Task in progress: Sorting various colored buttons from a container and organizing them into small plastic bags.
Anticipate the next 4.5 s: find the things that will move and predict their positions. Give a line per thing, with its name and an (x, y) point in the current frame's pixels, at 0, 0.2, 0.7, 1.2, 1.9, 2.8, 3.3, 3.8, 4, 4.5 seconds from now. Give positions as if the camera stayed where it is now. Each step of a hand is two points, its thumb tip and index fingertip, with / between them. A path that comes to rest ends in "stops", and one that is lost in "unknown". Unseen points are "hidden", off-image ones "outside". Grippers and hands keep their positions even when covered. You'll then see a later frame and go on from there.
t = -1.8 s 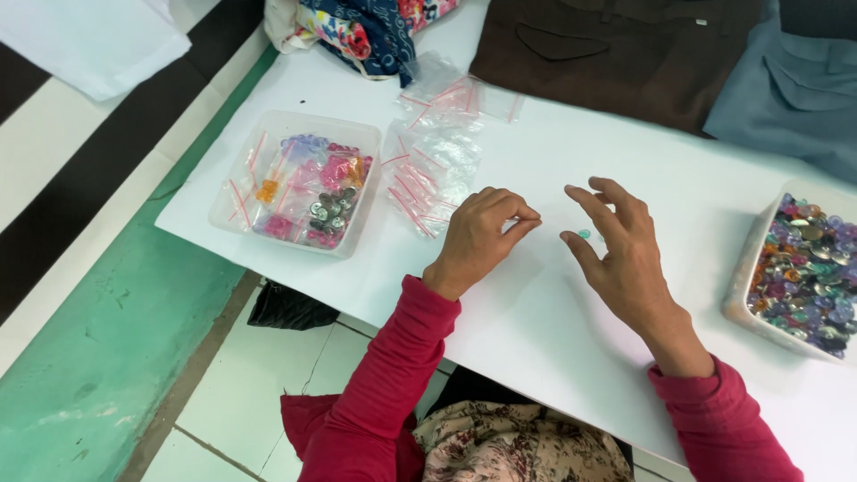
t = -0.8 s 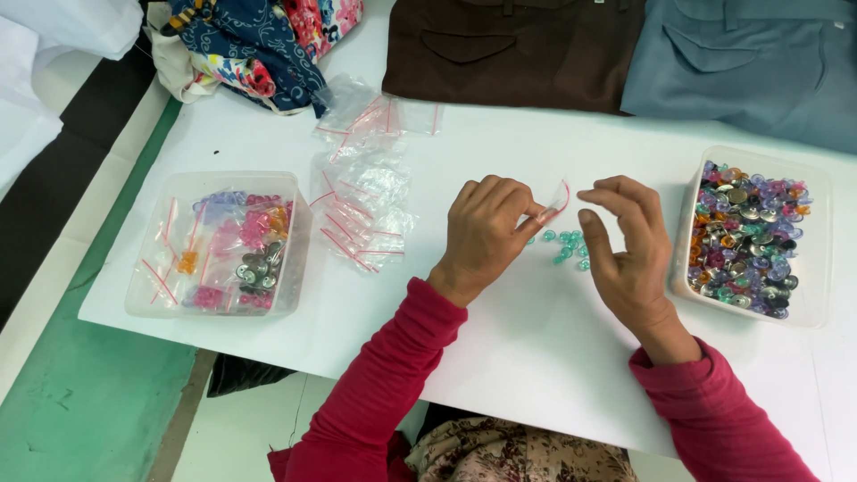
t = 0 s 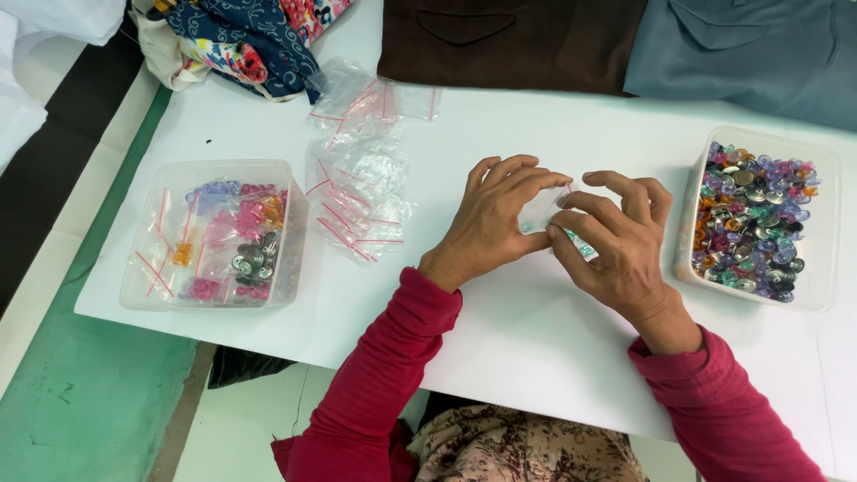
small clear zip bag with red seal: (544, 210) (537, 207) (516, 192) (531, 202) (522, 176) (531, 191) (535, 204) (546, 211) (527, 187) (531, 197)
bunch of teal buttons: (580, 245) (580, 245) (580, 245) (580, 245) (580, 245) (580, 245) (580, 245) (580, 245) (580, 245) (512, 217)
left hand: (561, 233)/(569, 180) (557, 237)/(559, 179) (530, 218)/(522, 167) (550, 229)/(543, 177) (549, 207)/(525, 147) (556, 215)/(538, 161) (551, 226)/(543, 176) (569, 238)/(557, 183) (554, 212)/(534, 162) (557, 222)/(540, 177)
right hand: (548, 224)/(555, 226) (552, 222)/(545, 217) (545, 225)/(538, 220) (569, 205)/(565, 191) (593, 220)/(584, 210) (585, 219)/(572, 205) (581, 226)/(570, 218) (592, 196)/(587, 184) (575, 223)/(565, 209) (575, 222)/(566, 209)

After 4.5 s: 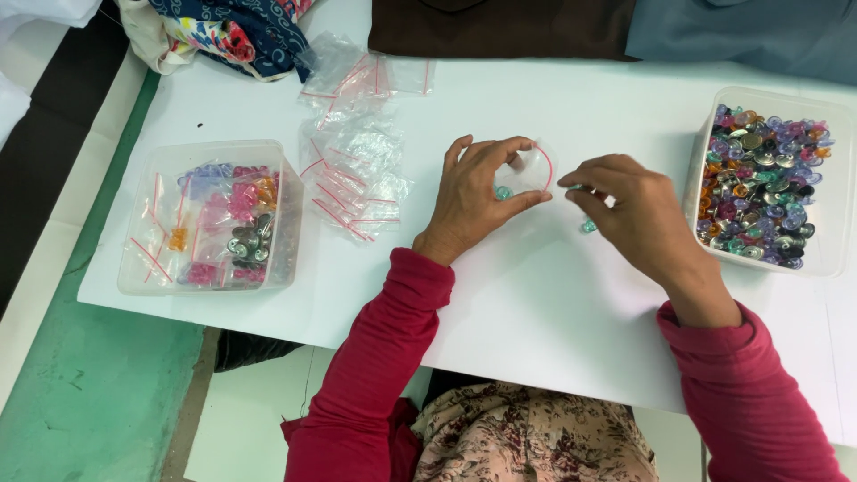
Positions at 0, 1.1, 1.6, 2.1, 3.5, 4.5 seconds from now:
small clear zip bag with red seal: (524, 173) (535, 183) (546, 200) (554, 183) (537, 198) (174, 208)
bunch of teal buttons: (502, 193) (511, 199) (540, 223) (544, 218) (527, 212) (191, 214)
left hand: (551, 197)/(532, 152) (558, 212)/(542, 158) (549, 194)/(565, 157) (557, 202)/(576, 196) (530, 190)/(528, 185) (108, 216)/(112, 220)
right hand: (570, 197)/(561, 183) (574, 185)/(568, 174) (572, 185)/(572, 137) (589, 158)/(588, 158) (520, 211)/(525, 201) (190, 179)/(184, 166)

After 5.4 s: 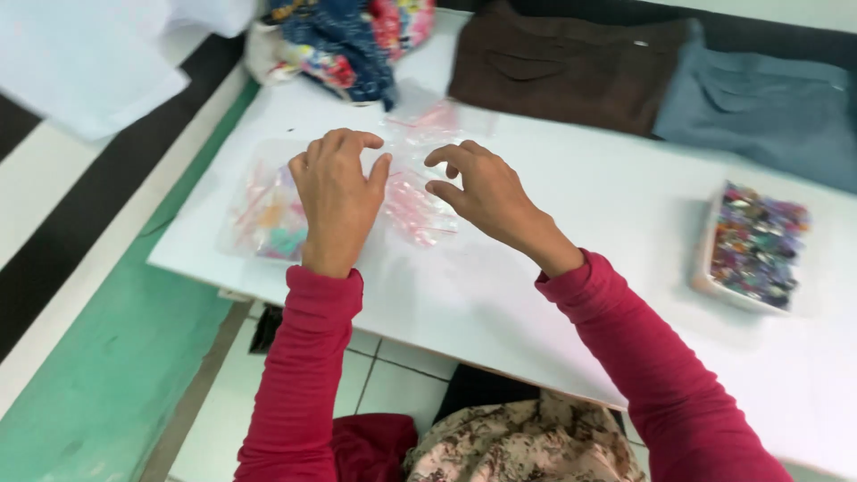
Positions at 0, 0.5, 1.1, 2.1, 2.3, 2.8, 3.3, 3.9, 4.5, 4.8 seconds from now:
left hand: (383, 161)/(378, 150) (712, 203)/(737, 217) (729, 217)/(752, 221) (736, 212)/(774, 220) (724, 222)/(745, 216) (725, 217)/(757, 201) (727, 209)/(765, 205) (597, 223)/(639, 218) (723, 215)/(721, 235) (709, 225)/(727, 244)
right hand: (435, 186)/(432, 165) (842, 223)/(796, 199) (855, 244)/(796, 220) (819, 230)/(782, 220) (766, 232)/(750, 226) (752, 230)/(746, 220) (766, 221)/(760, 225) (662, 239)/(642, 239) (794, 230)/(769, 230) (807, 259)/(778, 251)

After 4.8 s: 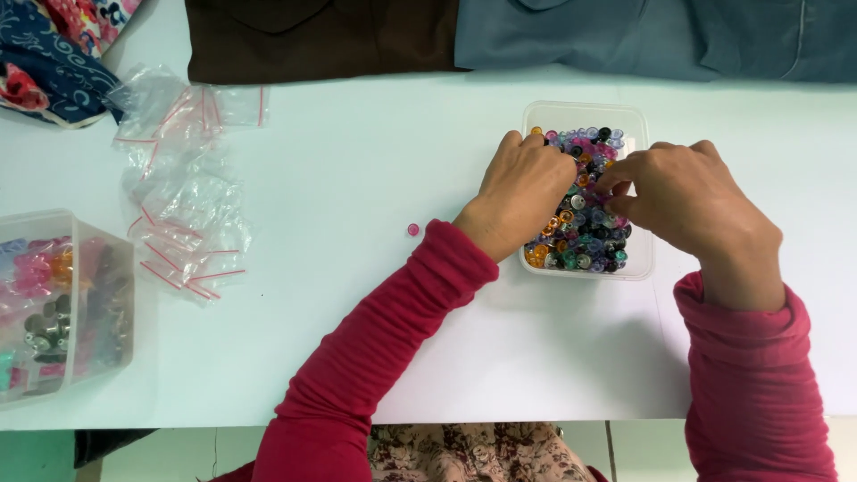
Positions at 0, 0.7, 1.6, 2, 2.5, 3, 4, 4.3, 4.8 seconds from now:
bunch of pink buttons: (414, 229) (456, 197) (416, 222) stops
left hand: (529, 178)/(547, 200) (454, 203)/(486, 174) (505, 225)/(520, 256) (525, 227)/(542, 245) (492, 226)/(519, 217) (402, 224)/(419, 203) (615, 202)/(602, 212) (590, 208)/(585, 196) (408, 229)/(406, 219)
right hand: (625, 201)/(600, 195) (497, 213)/(489, 207) (590, 227)/(596, 252) (615, 217)/(607, 234) (528, 230)/(523, 217) (430, 225)/(426, 213) (645, 207)/(632, 208) (610, 196)/(611, 184) (442, 229)/(444, 222)

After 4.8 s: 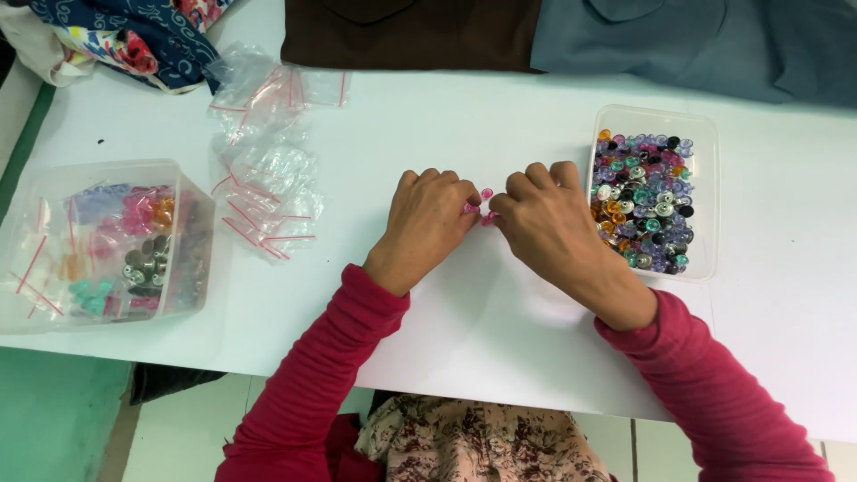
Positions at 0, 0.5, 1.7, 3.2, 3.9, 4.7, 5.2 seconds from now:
left hand: (472, 212)/(471, 203) (585, 226)/(583, 231) (597, 183)/(612, 197) (623, 151)/(631, 156) (602, 182)/(595, 170) (409, 214)/(408, 202) (261, 240)/(250, 226)
right hand: (502, 218)/(504, 211) (637, 233)/(628, 233) (660, 223)/(655, 214) (675, 173)/(675, 158) (629, 182)/(624, 171) (449, 207)/(450, 193) (276, 219)/(267, 191)

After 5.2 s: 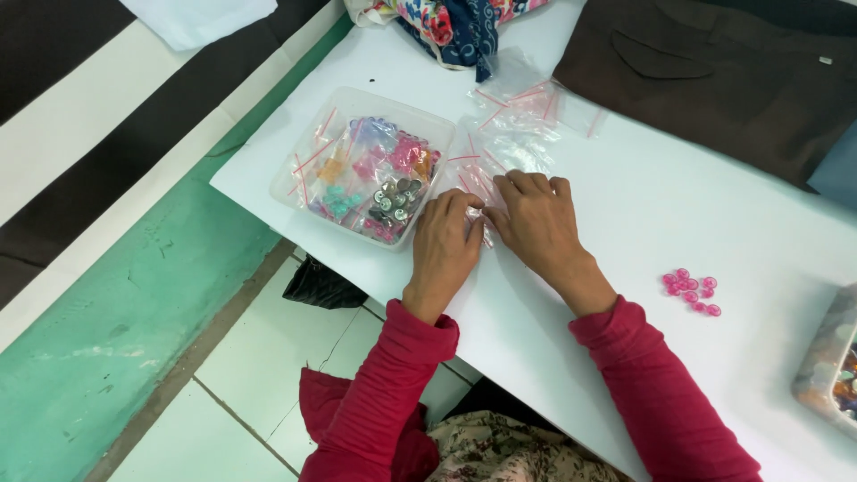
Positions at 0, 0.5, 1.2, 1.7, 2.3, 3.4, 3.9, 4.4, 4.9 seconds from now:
small clear zip bag with red seal: (482, 218) (501, 209) (752, 267) (719, 282) (710, 302) (679, 279) (695, 304) (706, 303) (697, 250)
left hand: (480, 223)/(478, 207) (503, 216)/(485, 179) (745, 253)/(726, 265) (720, 276)/(701, 283) (731, 324)/(756, 269) (685, 296)/(704, 255) (711, 335)/(732, 278) (719, 347)/(742, 283) (713, 292)/(719, 247)
right hand: (494, 210)/(497, 183) (536, 209)/(534, 204) (796, 298)/(804, 283) (697, 314)/(727, 286) (713, 313)/(719, 320) (729, 300)/(728, 286) (730, 303)/(739, 288) (736, 309)/(744, 293) (739, 297)/(753, 266)

